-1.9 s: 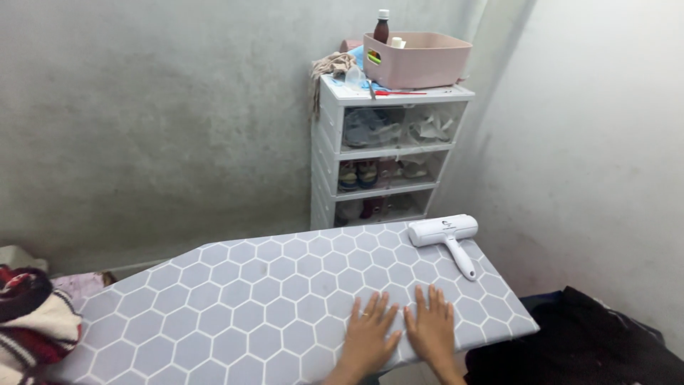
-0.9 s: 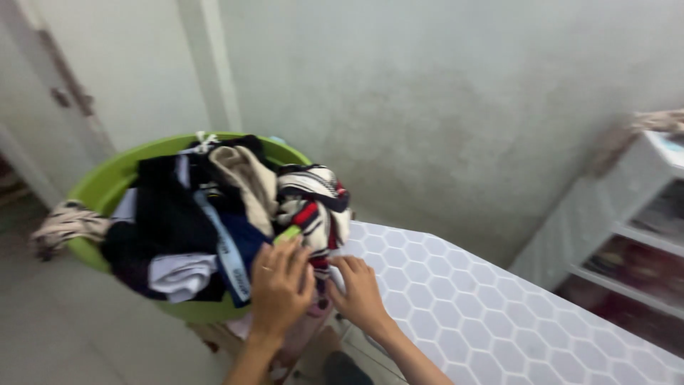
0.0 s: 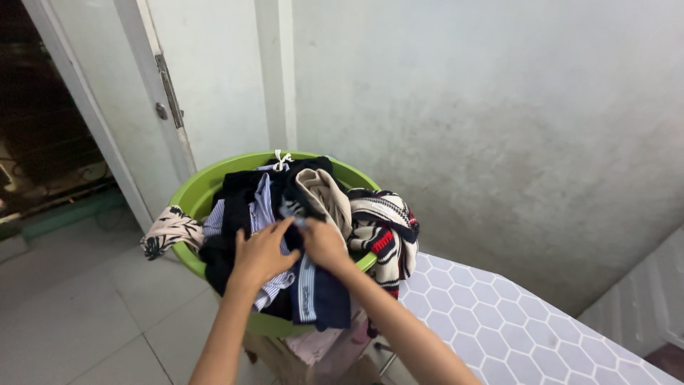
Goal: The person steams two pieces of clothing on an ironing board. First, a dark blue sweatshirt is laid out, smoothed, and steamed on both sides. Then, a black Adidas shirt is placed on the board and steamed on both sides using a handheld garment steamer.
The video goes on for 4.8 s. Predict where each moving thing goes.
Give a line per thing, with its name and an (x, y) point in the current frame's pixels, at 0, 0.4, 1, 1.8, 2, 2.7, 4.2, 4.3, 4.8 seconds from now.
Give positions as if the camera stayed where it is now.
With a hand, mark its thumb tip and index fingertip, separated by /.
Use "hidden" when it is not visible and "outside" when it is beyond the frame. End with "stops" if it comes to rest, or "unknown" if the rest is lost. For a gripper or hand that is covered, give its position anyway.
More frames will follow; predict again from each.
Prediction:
navy blue shorts with light side stripe: (318, 283) (367, 218) (508, 220) outside outside outside outside (549, 371) (556, 375)
left hand: (291, 255)/(287, 225) (220, 221)/(215, 215) (399, 248)/(377, 181) outside outside (579, 381)/(557, 349) (546, 300)/(538, 293) (537, 304)/(533, 286) (460, 326)/(443, 292)
right hand: (305, 226)/(310, 229) (436, 181)/(428, 180) (607, 229)/(617, 213) outside outside outside outside outside outside

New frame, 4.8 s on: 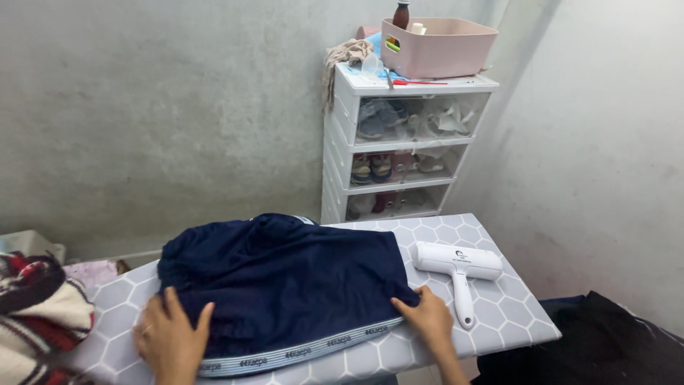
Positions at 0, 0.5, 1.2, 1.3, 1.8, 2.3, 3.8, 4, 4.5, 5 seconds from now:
navy blue shorts with light side stripe: (286, 289) (283, 292) (292, 268) (298, 297) (304, 303) (298, 292) (302, 314) stops
white handheld lint roller (steamer-like): (458, 266) (458, 266) (458, 266) (458, 266) (456, 252) (366, 227) (402, 233) (389, 238) (375, 257) (213, 357)
left hand: (210, 308)/(173, 292) (191, 332)/(165, 319) (178, 309)/(171, 277) (191, 356)/(179, 313) (218, 298)/(197, 270) (322, 233)/(329, 223) (289, 290)/(281, 267) (267, 317)/(249, 289) (221, 336)/(203, 319) (193, 322)/(165, 321)
right hand: (395, 299)/(420, 294) (405, 315)/(422, 310) (441, 274)/(452, 261) (438, 312)/(447, 297) (446, 270)/(462, 270) (356, 246)/(356, 246) (400, 259)/(413, 251) (395, 265)/(405, 253) (396, 269)/(396, 254) (237, 328)/(237, 321)

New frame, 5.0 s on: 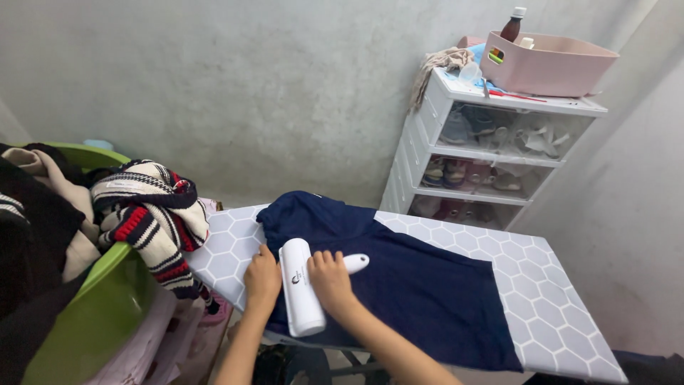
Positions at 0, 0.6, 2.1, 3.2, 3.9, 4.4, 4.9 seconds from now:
white handheld lint roller (steamer-like): (305, 284) (467, 278) (456, 269) (522, 310) (448, 267) (423, 272) (515, 308)
left hand: (284, 258)/(263, 251) (286, 253)/(275, 231) (356, 257)/(353, 237) (359, 262)/(355, 243) stops
right hand: (321, 270)/(320, 265) (477, 274)/(478, 274) (466, 268)/(467, 268) (536, 309)/(535, 309) (462, 263)/(463, 263) (444, 268)/(446, 266) (530, 308)/(528, 307)

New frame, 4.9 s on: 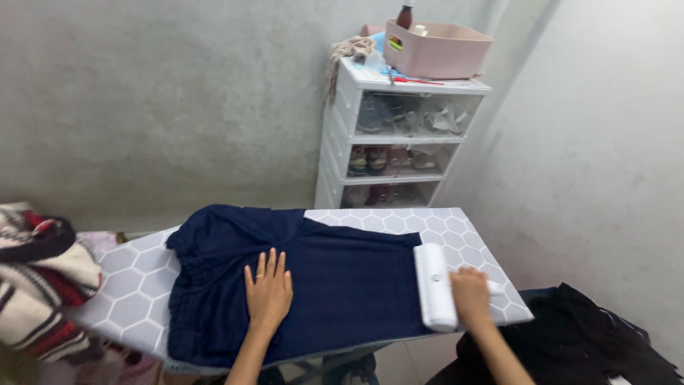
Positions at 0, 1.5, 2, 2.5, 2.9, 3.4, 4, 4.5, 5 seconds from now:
navy blue shorts with light side stripe: (297, 287) (297, 287) (297, 287) (297, 287) (297, 287) (297, 287) (297, 287) (223, 282) (181, 286)
white handheld lint roller (steamer-like): (438, 286) (322, 260) (443, 254) (340, 290) (466, 286) (336, 260) (475, 240) stops
left hand: (286, 275)/(280, 255) (302, 277)/(297, 251) (303, 272)/(295, 252) (303, 273)/(296, 252) (304, 273)/(297, 252) (300, 275)/(294, 254) (328, 239)/(323, 224) (239, 311)/(226, 308) (205, 319)/(199, 301)
right hand: (451, 281)/(450, 281) (343, 246)/(343, 247) (454, 251)/(453, 252) (357, 279)/(357, 280) (478, 281)/(476, 281) (350, 250)/(352, 251) (471, 261)/(477, 245) (391, 265)/(393, 244) (315, 232)/(336, 215)

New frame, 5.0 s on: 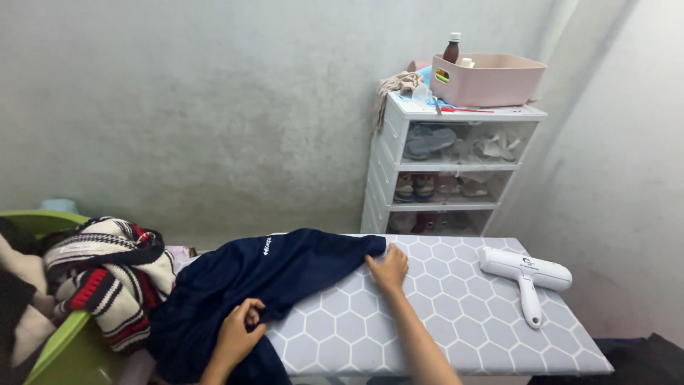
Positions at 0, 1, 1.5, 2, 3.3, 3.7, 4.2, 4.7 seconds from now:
navy blue shorts with light side stripe: (246, 294) (286, 287) (304, 292) (351, 317) stops
white handheld lint roller (steamer-like): (525, 274) (525, 274) (525, 274) (525, 274) (373, 267) (365, 281) (296, 298) (432, 276)
left hand: (264, 327)/(260, 309) (321, 303)/(321, 287) (351, 314)/(353, 302) (389, 341)/(386, 330) (364, 309)/(365, 284) (278, 300)/(278, 277) (278, 295)/(274, 272) (277, 296)/(271, 273)
right hand: (368, 255)/(388, 240) (413, 282)/(431, 283) (461, 222)/(465, 225) (480, 300)/(492, 289) (388, 275)/(389, 267) (381, 279)/(376, 272) (320, 284)/(317, 279) (439, 273)/(439, 269)

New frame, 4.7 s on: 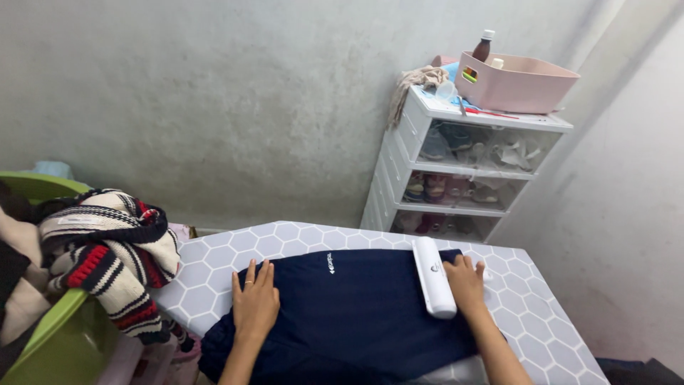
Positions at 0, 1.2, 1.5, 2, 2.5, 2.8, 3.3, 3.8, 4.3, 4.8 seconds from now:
white handheld lint roller (steamer-like): (436, 277) (366, 282) (395, 276) (418, 283) (492, 316) (460, 297) (453, 309) (373, 293) (487, 284) (358, 285)
left hand: (275, 287)/(269, 263) (326, 286)/(319, 259) (328, 294)/(318, 263) (327, 294)/(318, 264) (328, 292)/(331, 267) stops
right hand: (439, 273)/(439, 268) (381, 266)/(382, 267) (403, 267)/(406, 268) (431, 274)/(431, 276) (504, 307)/(501, 307) (474, 288)/(474, 291) (467, 299)/(466, 301) (390, 276)/(392, 279) (495, 275)/(494, 275) (372, 269)/(375, 271)

